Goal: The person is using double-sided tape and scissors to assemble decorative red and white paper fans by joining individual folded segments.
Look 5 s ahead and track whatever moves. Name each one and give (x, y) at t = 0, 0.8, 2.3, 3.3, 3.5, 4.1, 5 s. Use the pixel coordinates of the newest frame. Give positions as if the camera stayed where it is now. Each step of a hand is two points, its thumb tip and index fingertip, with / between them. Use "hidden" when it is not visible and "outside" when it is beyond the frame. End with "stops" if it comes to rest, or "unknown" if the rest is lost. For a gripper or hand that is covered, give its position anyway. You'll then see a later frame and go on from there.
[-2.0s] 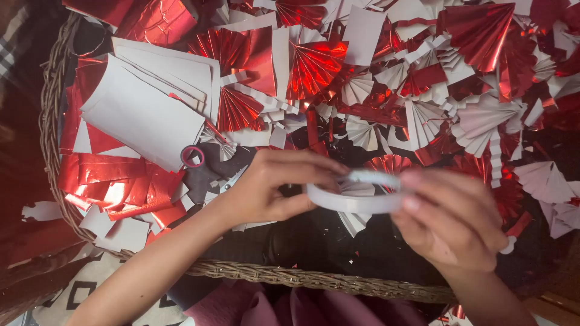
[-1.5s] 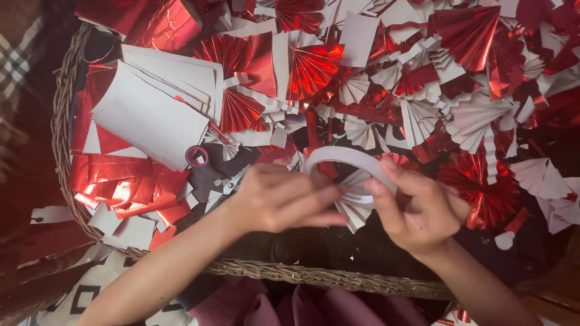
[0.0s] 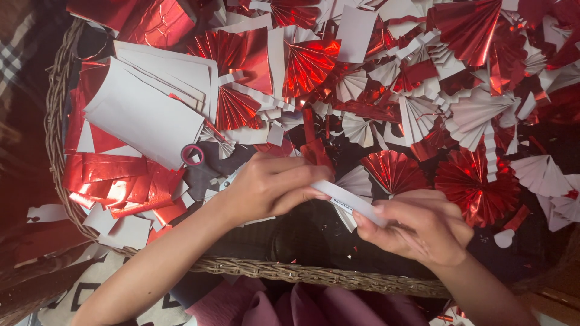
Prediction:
white double-sided tape roll: (349, 203) (343, 188) (333, 194) (327, 223) (318, 226) (322, 275) (329, 260)
left hand: (324, 194)/(334, 178) (320, 183)/(326, 164) (319, 181)/(325, 163) (326, 196)/(321, 174) (322, 201)/(311, 182) (354, 249)/(350, 238) (344, 221)/(348, 216)
right hand: (362, 214)/(380, 205) (355, 199)/(382, 194) (365, 193)/(364, 198) (382, 247)/(378, 236) (370, 244)/(368, 235) (361, 241)/(362, 225) (336, 225)/(347, 222)

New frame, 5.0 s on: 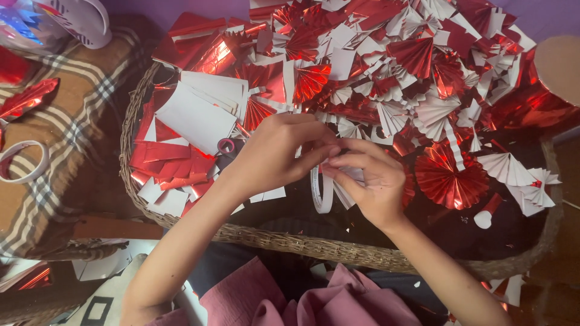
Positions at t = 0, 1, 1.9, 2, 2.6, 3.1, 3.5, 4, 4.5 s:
scissors with black and pink handles: (232, 156) (240, 173) (261, 152) (267, 152) (300, 162) (265, 155) (236, 179) stops
left hand: (329, 149)/(332, 146) (229, 201)/(236, 170) (251, 159)/(244, 142) (263, 163)/(258, 140) (281, 158)/(278, 149) (243, 179)/(242, 150) (302, 144)/(301, 147) (307, 148)/(314, 145) (316, 137)/(316, 133)
right hand: (328, 170)/(334, 161) (330, 159)/(334, 142) (328, 163)/(332, 143) (326, 163)/(329, 144) (322, 166)/(326, 146) (322, 165)/(328, 138) (309, 166)/(314, 133) (308, 161)/(312, 129) (307, 160)/(315, 123)

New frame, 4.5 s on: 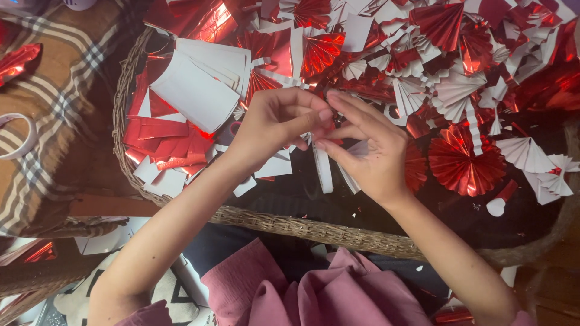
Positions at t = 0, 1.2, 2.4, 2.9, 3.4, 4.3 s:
white double-sided tape roll: (323, 165) (288, 152) stops
left hand: (330, 117)/(329, 112) (350, 151)/(356, 152) (349, 154)/(350, 157) (349, 155)/(349, 157) (349, 155)/(348, 157) (360, 154)/(357, 149)
right hand: (319, 142)/(330, 100) (371, 161)/(370, 150) (365, 162)/(367, 154) (365, 161)/(366, 154) (365, 162)/(367, 155) (361, 157)/(373, 139)

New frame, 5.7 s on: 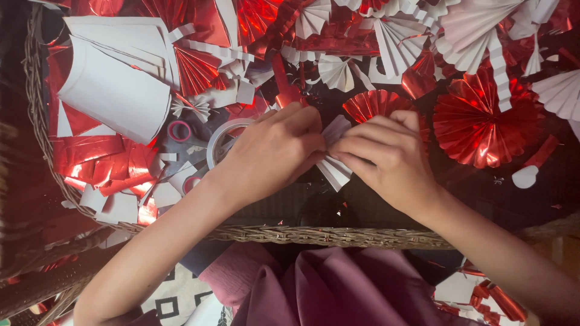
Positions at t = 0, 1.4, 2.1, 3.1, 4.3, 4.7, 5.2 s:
scissors with black and pink handles: (194, 152) (194, 152) (194, 152) (194, 152) (207, 134) (184, 103) (350, 99)
small red-and-white pleated fan segment: (334, 159) (332, 160) (340, 149) (404, 116) (383, 62) (394, 85) (370, 114)
left hand: (319, 157)/(314, 149) (320, 133)/(317, 136) (328, 154)/(338, 124) (331, 136)/(327, 120) (196, 159)/(196, 139) (173, 118)/(166, 105) (387, 138)/(360, 99)
right hand: (336, 150)/(339, 152) (334, 147)/(351, 150) (328, 176)/(343, 131) (421, 100)/(425, 110) (406, 79)/(391, 41) (401, 102)/(384, 59) (366, 124)/(370, 100)

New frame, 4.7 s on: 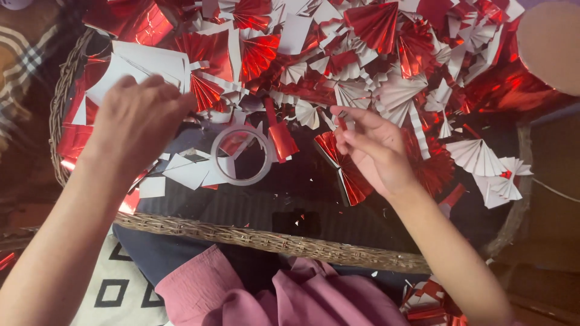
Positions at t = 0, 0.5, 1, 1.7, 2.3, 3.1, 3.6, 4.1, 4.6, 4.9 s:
scissors with black and pink handles: (188, 116) (308, 121) (290, 125) (315, 153) (319, 158) (314, 155) (312, 155) (307, 152) (298, 135) (249, 76)
small red-and-white pleated fan segment: (343, 122) (327, 142) (316, 143) (336, 153) (339, 153) (337, 154) (336, 153) (334, 151) (331, 145) (331, 141)
left hand: (177, 126)/(175, 114) (331, 150)/(316, 123) (312, 145)/(311, 116) (305, 175)/(310, 125) (307, 166)/(314, 137) (291, 149)/(311, 134) (293, 142)/(303, 139) (291, 131)/(300, 130) (287, 121)/(291, 111) (232, 81)/(233, 47)
right hand: (346, 133)/(338, 105) (323, 148)/(328, 132) (319, 149)/(320, 145) (337, 151)/(339, 152) (336, 153)/(342, 156) (331, 154)/(338, 158) (331, 152)/(336, 155) (325, 150)/(333, 154) (328, 150)/(332, 154) (337, 139)/(326, 133)

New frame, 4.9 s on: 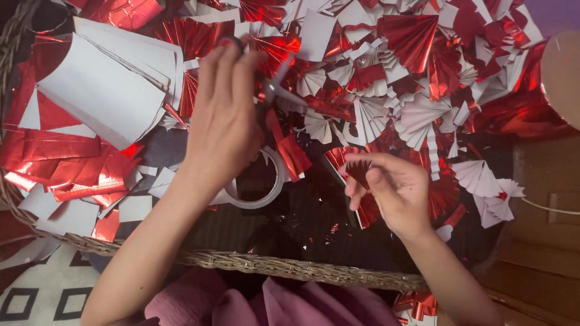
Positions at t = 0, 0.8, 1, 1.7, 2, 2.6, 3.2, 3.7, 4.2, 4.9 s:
scissors with black and pink handles: (267, 89) (233, 139) (232, 139) stops
small red-and-white pleated fan segment: (358, 172) (386, 159) (375, 167) (342, 181) (341, 194) (345, 211) (349, 208) (339, 198) (344, 197) (347, 199)
large red foil partial rosette: (362, 192) (362, 192) (362, 192) (362, 192) (362, 192) (360, 182) (359, 182) (345, 167) stops
left hand: (246, 94)/(254, 55) (217, 149)/(212, 129) (245, 141)/(242, 131) (333, 172)/(333, 164) (327, 189)/(333, 179) (340, 209)/(347, 201) (348, 212)/(346, 194) (336, 200)/(333, 183) (339, 196)/(341, 178) (342, 197)/(345, 180)
right hand: (369, 174)/(349, 159) (381, 163)/(383, 150) (368, 172)/(370, 154) (347, 190)/(356, 152) (355, 212)/(363, 175) (354, 224)/(372, 214) (355, 219)/(362, 213) (352, 200)/(359, 194) (361, 197)/(364, 196) (363, 196)/(367, 200)

